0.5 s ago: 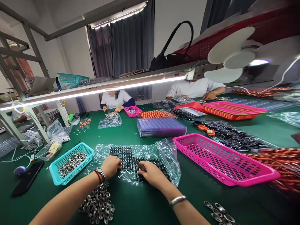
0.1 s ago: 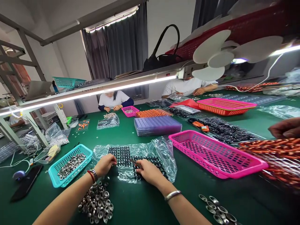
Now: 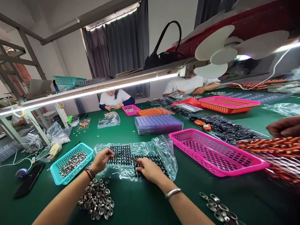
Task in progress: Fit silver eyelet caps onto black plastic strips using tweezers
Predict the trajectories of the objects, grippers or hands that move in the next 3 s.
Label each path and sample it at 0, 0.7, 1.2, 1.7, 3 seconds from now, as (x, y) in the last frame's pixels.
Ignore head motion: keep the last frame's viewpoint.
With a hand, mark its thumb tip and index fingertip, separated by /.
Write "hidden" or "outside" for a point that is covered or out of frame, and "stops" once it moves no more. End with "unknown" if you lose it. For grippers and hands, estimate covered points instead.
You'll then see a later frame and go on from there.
metal tweezers with white tips: (138, 163) (172, 193) (190, 217) outside outside
black plastic strip: hidden outside (140, 222) stops
left hand: (117, 157)/(117, 152) outside (112, 179)/(109, 181) (117, 191)/(126, 196) outside
right hand: (135, 168)/(136, 164) (169, 169)/(159, 178) (169, 209)/(169, 213) (167, 212)/(170, 222) outside

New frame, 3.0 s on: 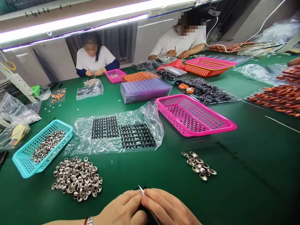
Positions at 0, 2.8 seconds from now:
metal tweezers with white tips: (149, 204) (174, 182)
left hand: (146, 217)/(144, 217) outside
right hand: (156, 207)/(142, 200) (154, 179)/(154, 182)

